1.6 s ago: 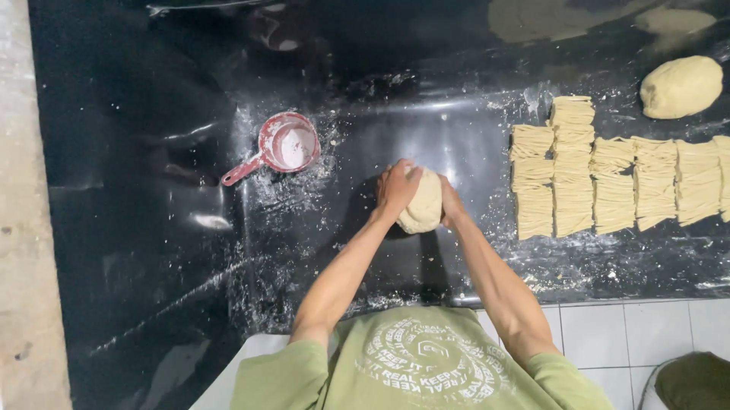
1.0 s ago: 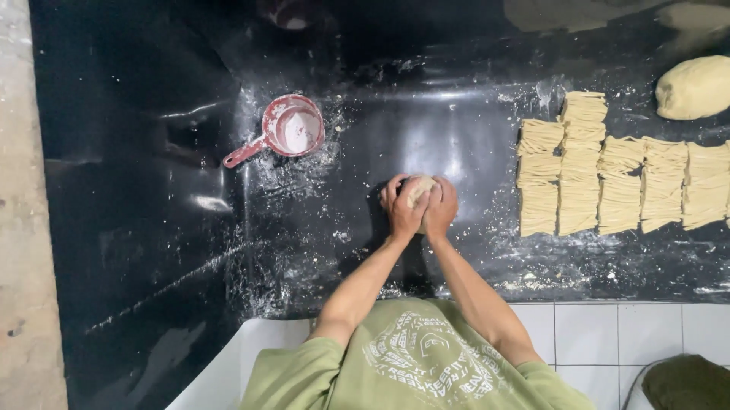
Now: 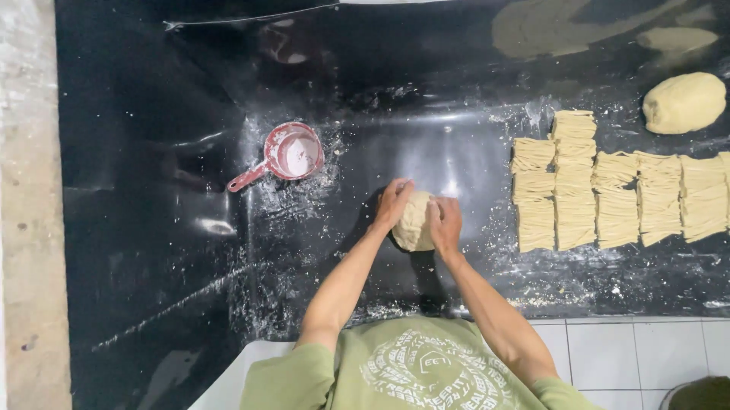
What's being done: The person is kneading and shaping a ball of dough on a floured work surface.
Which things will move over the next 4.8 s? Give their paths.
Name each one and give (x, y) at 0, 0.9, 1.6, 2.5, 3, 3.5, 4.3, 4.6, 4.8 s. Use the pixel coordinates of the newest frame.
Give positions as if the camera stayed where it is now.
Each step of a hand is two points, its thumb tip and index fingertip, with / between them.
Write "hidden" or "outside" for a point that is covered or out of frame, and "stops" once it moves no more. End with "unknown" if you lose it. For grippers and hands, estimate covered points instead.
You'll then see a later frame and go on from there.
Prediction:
pale yellow dough ball: (415, 220) (411, 243) (419, 212) (407, 229) (408, 213) (411, 221) (405, 215) (403, 217) (407, 224)
left hand: (415, 181)/(410, 179) (408, 230)/(405, 219) (415, 171)/(407, 176) (396, 212)/(394, 204) (397, 180)/(390, 183) (405, 203)/(393, 196) (387, 188)/(387, 195) (401, 201)/(387, 184) (414, 215)/(400, 198)
right hand: (431, 200)/(429, 201) (417, 227)/(420, 220) (423, 173)/(432, 178) (414, 213)/(421, 206) (413, 183)/(420, 187) (427, 212)/(436, 204) (417, 190)/(427, 189) (414, 212)/(424, 199) (400, 259)/(426, 218)

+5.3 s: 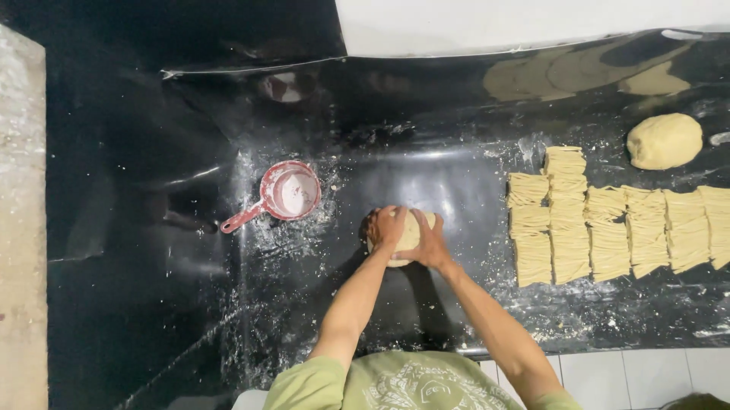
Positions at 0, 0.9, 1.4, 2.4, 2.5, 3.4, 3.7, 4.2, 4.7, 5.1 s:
pale yellow dough ball: (403, 236) (411, 250) (405, 247) (409, 241) (412, 242) (410, 246) (413, 244) (425, 265) (411, 232) (420, 264)
left hand: (408, 207)/(399, 207) (422, 241)/(406, 222) (414, 231)/(404, 216) (425, 244)/(406, 217) (426, 243)/(405, 217) (419, 266)/(419, 223) (409, 251)/(404, 221) (421, 304)/(413, 241) (414, 234)/(405, 206) (414, 285)/(413, 245)
right hand: (392, 260)/(415, 208) (415, 259)/(420, 228) (407, 217)/(409, 212) (408, 259)/(416, 214) (409, 260)/(417, 216) (409, 286)/(410, 222) (404, 268)/(418, 217) (415, 314)/(432, 264) (412, 257)/(419, 205) (413, 304)/(430, 265)

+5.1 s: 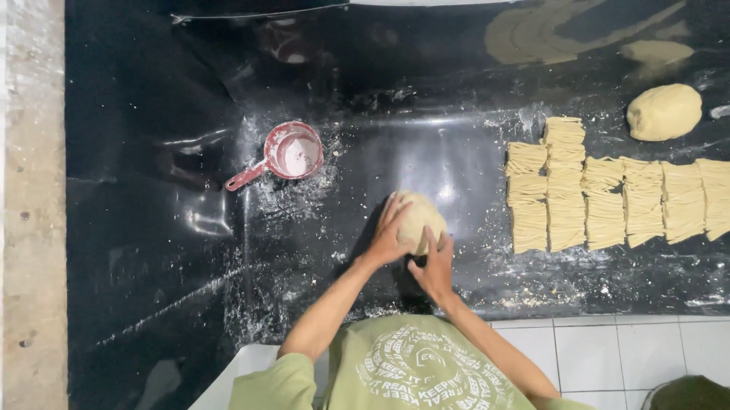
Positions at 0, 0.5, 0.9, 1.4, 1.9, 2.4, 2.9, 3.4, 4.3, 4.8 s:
pale yellow dough ball: (417, 223) (409, 212) (402, 196) (416, 223) (410, 196) (415, 223) (409, 211) (403, 195) (405, 206) (408, 233)
left hand: (411, 243)/(411, 204) (412, 231)/(414, 190) (404, 196)/(393, 170) (422, 272)/(406, 219) (415, 214)/(409, 175) (404, 256)/(398, 206) (408, 230)/(399, 188) (401, 194)/(395, 169) (413, 226)/(413, 182) (398, 269)/(421, 228)
right hand: (410, 263)/(427, 225) (400, 247)/(414, 193) (391, 216)/(402, 169) (419, 275)/(431, 237) (405, 225)/(416, 171) (406, 268)/(425, 225) (402, 247)/(417, 190) (394, 207)/(412, 168) (407, 240)/(414, 181) (406, 272)/(422, 239)

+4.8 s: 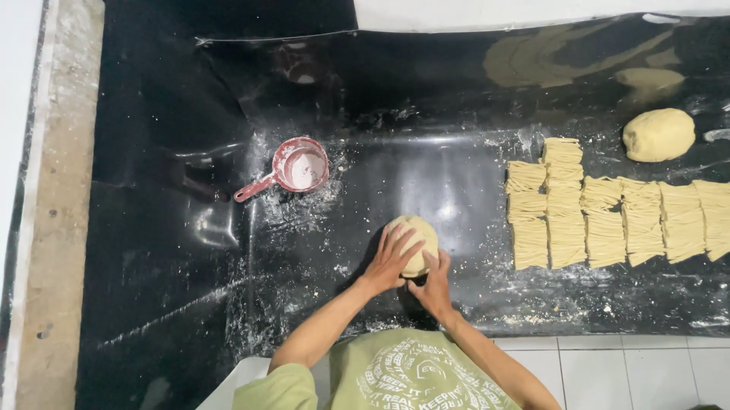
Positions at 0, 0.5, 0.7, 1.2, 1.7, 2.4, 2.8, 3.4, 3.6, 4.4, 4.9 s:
pale yellow dough ball: (411, 245) (406, 230) (407, 221) (412, 257) (397, 239) (406, 242) (397, 244) (417, 233) (415, 253) (401, 235) (414, 234)
left hand: (401, 280)/(424, 239) (409, 266)/(405, 212) (411, 245)/(410, 197) (408, 284)/(400, 227) (395, 268)/(388, 217) (402, 269)/(397, 221) (389, 269)/(391, 226) (403, 253)/(418, 206) (407, 281)/(417, 232) (395, 249)/(389, 205) (414, 268)/(404, 220)
right hand: (408, 284)/(425, 251) (407, 269)/(406, 210) (408, 243)/(410, 193) (411, 288)/(427, 261) (389, 268)/(404, 211) (403, 249)/(421, 223) (384, 267)/(417, 227) (411, 249)/(435, 220) (417, 283)/(442, 235) (391, 235)/(400, 209) (405, 277)/(432, 220)

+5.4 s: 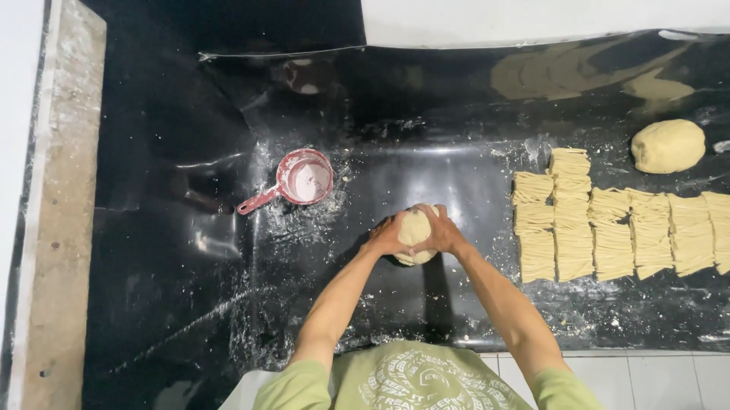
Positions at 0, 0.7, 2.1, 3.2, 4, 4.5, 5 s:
pale yellow dough ball: (414, 236) (418, 247) (416, 232) (420, 240) (417, 255) (417, 240) (414, 263)
left hand: (415, 255)/(410, 213) (417, 283)/(411, 232) (419, 252)/(420, 208) (421, 258)/(422, 217) (418, 291)/(414, 238) (413, 255)/(419, 213) (409, 300)/(415, 249)
right hand: (410, 255)/(414, 206) (408, 289)/(430, 232) (410, 259)/(419, 205) (418, 265)/(420, 215) (410, 300)/(426, 242) (407, 266)/(424, 212) (409, 307)/(428, 251)

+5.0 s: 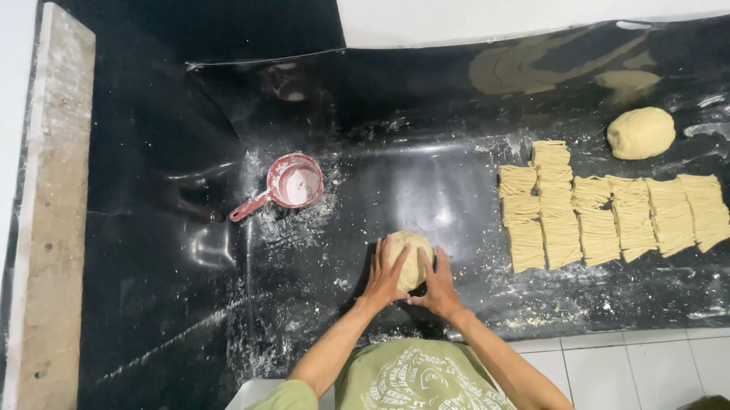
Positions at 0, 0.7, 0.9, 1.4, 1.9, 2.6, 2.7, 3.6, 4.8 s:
pale yellow dough ball: (408, 260) (397, 241) (401, 254) (403, 233) (407, 241) (407, 234) (407, 232) (408, 234) (411, 229)
left hand: (406, 296)/(408, 245) (392, 262)/(400, 213) (384, 277)/(393, 242) (408, 259)/(401, 212) (391, 257)/(401, 224) (408, 253)/(410, 212) (406, 249)/(410, 209) (402, 251)/(402, 213) (414, 240)/(401, 206)
right hand: (407, 303)/(421, 246) (390, 264)/(409, 217) (398, 288)/(425, 245) (399, 266)/(412, 210) (401, 273)/(420, 232) (404, 260)/(407, 207) (403, 257)/(407, 206) (407, 267)/(412, 211) (407, 263)/(412, 208)

